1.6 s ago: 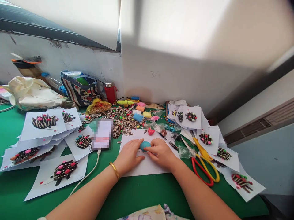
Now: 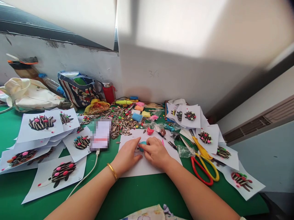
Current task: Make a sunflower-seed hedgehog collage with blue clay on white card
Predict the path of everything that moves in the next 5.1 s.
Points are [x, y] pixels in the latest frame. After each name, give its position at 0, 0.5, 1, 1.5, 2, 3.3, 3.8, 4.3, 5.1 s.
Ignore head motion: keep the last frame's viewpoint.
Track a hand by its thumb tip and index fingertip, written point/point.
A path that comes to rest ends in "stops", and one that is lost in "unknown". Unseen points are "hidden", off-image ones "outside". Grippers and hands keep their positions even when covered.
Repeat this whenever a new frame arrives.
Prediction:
right hand: [145, 151]/[139, 146] [145, 151]/[139, 147] [145, 150]/[139, 145] [146, 149]/[139, 143] [147, 148]/[141, 143] [152, 144]/[146, 140] [151, 147]/[143, 141] [147, 150]/[139, 144] [148, 147]/[141, 143]

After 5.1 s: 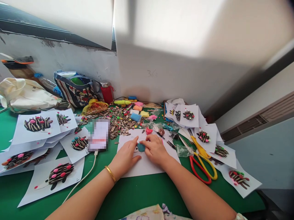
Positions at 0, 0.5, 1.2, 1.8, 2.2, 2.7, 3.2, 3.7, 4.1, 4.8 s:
right hand: [146, 147]/[140, 143] [148, 146]/[141, 141] [149, 145]/[146, 136] [146, 148]/[148, 133] [144, 147]/[146, 132] [147, 151]/[143, 148] [144, 157]/[141, 153] [146, 153]/[139, 148] [146, 154]/[140, 151] [145, 156]/[139, 154]

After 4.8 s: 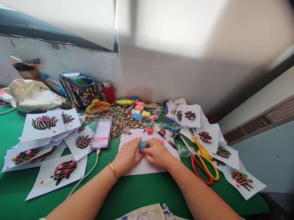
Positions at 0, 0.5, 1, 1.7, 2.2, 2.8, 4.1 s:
left hand: [141, 155]/[142, 139] [141, 155]/[142, 138] [140, 155]/[141, 138] [141, 156]/[143, 139] [141, 156]/[144, 140] [141, 155]/[149, 145] [141, 154]/[141, 138]
right hand: [146, 155]/[140, 153] [146, 154]/[141, 149] [145, 151]/[139, 145] [151, 145]/[145, 139] [152, 146]/[146, 141] [154, 146]/[148, 143] [148, 155]/[142, 150]

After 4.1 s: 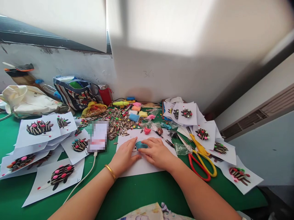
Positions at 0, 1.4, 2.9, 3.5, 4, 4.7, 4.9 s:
brown clay in clear plastic wrapper: [159, 131] [159, 131] hidden hidden [144, 150] [144, 145] [144, 148]
left hand: [139, 155]/[138, 138] [138, 155]/[140, 141] [136, 150]/[139, 142] [139, 151]/[142, 144] [145, 148]/[147, 139] [137, 144]/[136, 147] [138, 146]/[137, 148]
right hand: [145, 155]/[139, 151] [146, 150]/[141, 141] [163, 137]/[166, 130] [164, 136]/[162, 134] [146, 146]/[146, 144] [146, 150]/[145, 140] [143, 153]/[140, 143]

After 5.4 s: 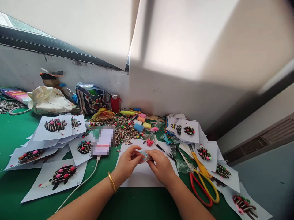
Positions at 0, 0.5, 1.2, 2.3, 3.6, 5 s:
left hand: [144, 155]/[140, 150] [144, 158]/[140, 157] [144, 157]/[140, 156] [139, 162]/[148, 157] [139, 156]/[145, 156] [144, 161]/[148, 159]
right hand: [148, 160]/[144, 153] [147, 160]/[143, 152] [144, 162]/[144, 160] [148, 160]/[148, 157] [147, 158]/[145, 155] [145, 161]/[147, 160]

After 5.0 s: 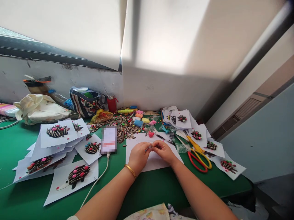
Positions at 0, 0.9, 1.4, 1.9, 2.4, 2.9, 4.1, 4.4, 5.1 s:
brown clay in clear plastic wrapper: [151, 147] [151, 148] [151, 147] [152, 148] [159, 136] hidden [167, 141] stops
left hand: [151, 148]/[153, 146] [150, 148]/[152, 147] [151, 148]/[153, 147] [152, 148]/[153, 147] [149, 145]/[151, 143] [150, 146]/[152, 146] [150, 147]/[150, 139] [152, 148]/[152, 148] [150, 147]/[151, 144]
right hand: [152, 148]/[153, 147] [153, 147]/[149, 148] [153, 147]/[150, 148] [153, 147]/[150, 148] [164, 139]/[160, 136] [168, 138]/[167, 132] [152, 149]/[149, 148] [152, 149]/[150, 147] [152, 150]/[149, 142]

